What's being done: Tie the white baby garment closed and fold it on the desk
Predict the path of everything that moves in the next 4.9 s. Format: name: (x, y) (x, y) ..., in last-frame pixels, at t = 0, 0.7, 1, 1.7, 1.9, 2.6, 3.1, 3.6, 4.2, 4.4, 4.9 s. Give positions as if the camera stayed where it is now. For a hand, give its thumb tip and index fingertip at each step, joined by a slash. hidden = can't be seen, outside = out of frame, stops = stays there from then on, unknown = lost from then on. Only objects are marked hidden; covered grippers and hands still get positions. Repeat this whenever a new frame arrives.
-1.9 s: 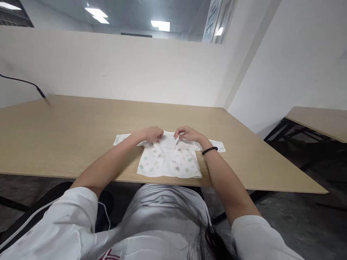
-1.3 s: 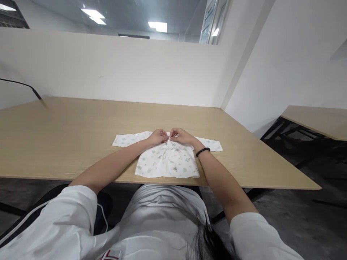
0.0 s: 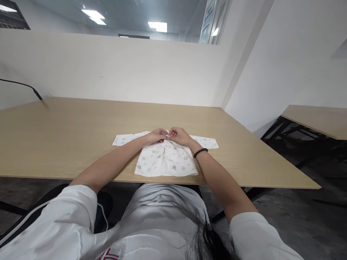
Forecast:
left hand: (169, 139)/(168, 135) (164, 140)/(165, 140) (164, 143)/(161, 144) (167, 148)/(165, 147) (166, 149)/(162, 147) (171, 143)/(163, 145) (167, 147)/(163, 147) (165, 145)/(162, 146) (163, 147)/(162, 147) stops
right hand: (167, 139)/(170, 137) (164, 149)/(174, 148) (167, 148)/(172, 149) (171, 148)/(171, 147) (171, 148)/(171, 147) (169, 148)/(170, 148) (166, 148)/(170, 146) (169, 147)/(169, 147) stops

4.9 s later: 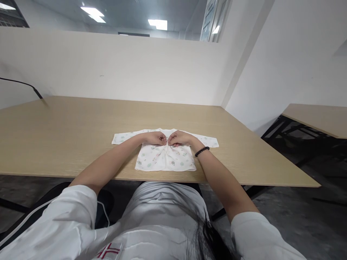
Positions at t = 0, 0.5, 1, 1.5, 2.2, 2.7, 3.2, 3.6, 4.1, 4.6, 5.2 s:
left hand: (165, 147)/(163, 145) (165, 146)/(163, 145) (166, 145)/(160, 144) (166, 146)/(160, 144) (164, 154)/(160, 154) (164, 155)/(164, 153) (165, 155)/(165, 154) (167, 152)/(163, 151) (164, 154)/(163, 153) (171, 137)/(172, 134) (160, 137)/(160, 130)
right hand: (170, 146)/(169, 145) (169, 146)/(169, 145) (169, 146)/(170, 145) (168, 147)/(171, 144) (166, 157)/(171, 157) (169, 158)/(172, 156) (169, 156)/(172, 156) (168, 156)/(172, 155) (169, 157)/(174, 154) (177, 173)/(177, 169) (187, 136)/(185, 138)

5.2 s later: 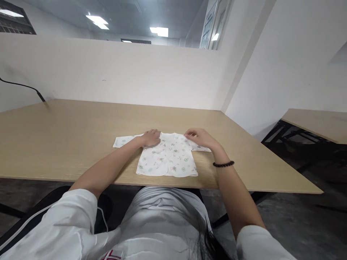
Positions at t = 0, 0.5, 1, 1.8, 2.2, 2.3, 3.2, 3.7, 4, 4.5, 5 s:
white patterned baby garment: (167, 154) (167, 155) (171, 130) (169, 152) (169, 151) (168, 150) (169, 150) (167, 149) (168, 155) (168, 169) (168, 168)
left hand: (161, 141)/(160, 135) (142, 143)/(147, 137) (137, 120)/(138, 121) (118, 150)/(114, 147) (118, 140)/(113, 136) (121, 136)/(113, 131) (154, 164)/(155, 153) (149, 170)/(151, 160) (150, 185)/(154, 167) (137, 184)/(149, 181) (141, 174)/(144, 174)
right hand: (188, 141)/(186, 143) (205, 146)/(202, 144) (218, 126)/(211, 126) (221, 156)/(227, 160) (209, 138)/(212, 133) (195, 138)/(201, 125) (182, 157)/(178, 154) (177, 162)/(175, 161) (185, 180)/(184, 163) (204, 187)/(192, 177) (202, 174)/(197, 175)

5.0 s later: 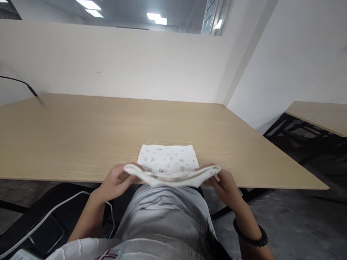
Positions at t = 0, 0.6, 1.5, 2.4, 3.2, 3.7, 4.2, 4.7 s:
white patterned baby garment: (169, 165) (169, 160) (170, 156) (170, 160) (169, 158) (169, 158) (171, 179) (167, 242)
left hand: (140, 172)/(143, 172) (149, 157)/(150, 153) (171, 174)/(171, 156) (153, 161)/(148, 146) (161, 169)/(151, 150) (149, 187)/(152, 158) (136, 186)/(145, 182) (137, 216)/(156, 237)
right hand: (204, 172)/(198, 172) (195, 160)/(192, 158) (172, 170)/(173, 156) (189, 159)/(195, 149) (182, 164)/(185, 153) (183, 184)/(181, 161) (205, 190)/(200, 184) outside

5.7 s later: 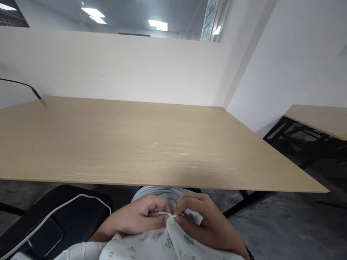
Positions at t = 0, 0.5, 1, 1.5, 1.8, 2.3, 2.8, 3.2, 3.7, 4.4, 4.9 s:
white patterned baby garment: (169, 242) (166, 236) (174, 224) (188, 214) (186, 217) (197, 219) (194, 221) (195, 221) (194, 229) (187, 223) (186, 230)
left hand: (173, 219)/(167, 226) (169, 203)/(154, 210) (156, 183)/(146, 192) (137, 171)/(131, 179) (160, 187)/(160, 186) (185, 229)/(188, 224) (181, 216)/(179, 216) (180, 211)/(186, 208) outside (151, 200)/(168, 184) (175, 222)/(189, 203)
right hand: (178, 221)/(176, 222) (199, 234)/(194, 233) (253, 241)/(246, 238) (250, 197)/(255, 196) (220, 178)/(217, 179) (206, 172)/(204, 175) (210, 170)/(208, 176) (219, 175)/(219, 183) (207, 200)/(195, 193) (216, 230)/(203, 202) (215, 239)/(193, 210)

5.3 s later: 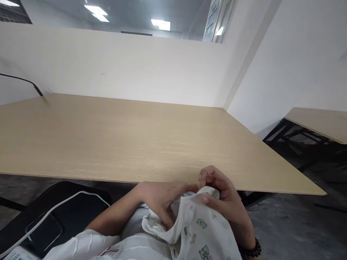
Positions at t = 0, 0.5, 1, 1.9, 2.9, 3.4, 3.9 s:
white patterned baby garment: (192, 227) (173, 208) (170, 191) (172, 151) (171, 153) stops
left hand: (174, 246)/(201, 192) (161, 182)/(156, 180) (137, 177)/(126, 183) (129, 140)/(127, 141) (168, 141)/(165, 142) (170, 138)/(168, 140) (171, 138)/(169, 140)
right hand: (202, 199)/(202, 185) (206, 228)/(196, 203) (217, 172)/(215, 174) (204, 140)/(205, 141) (172, 139)/(174, 142) (173, 135)/(174, 136) (171, 138)/(172, 137)

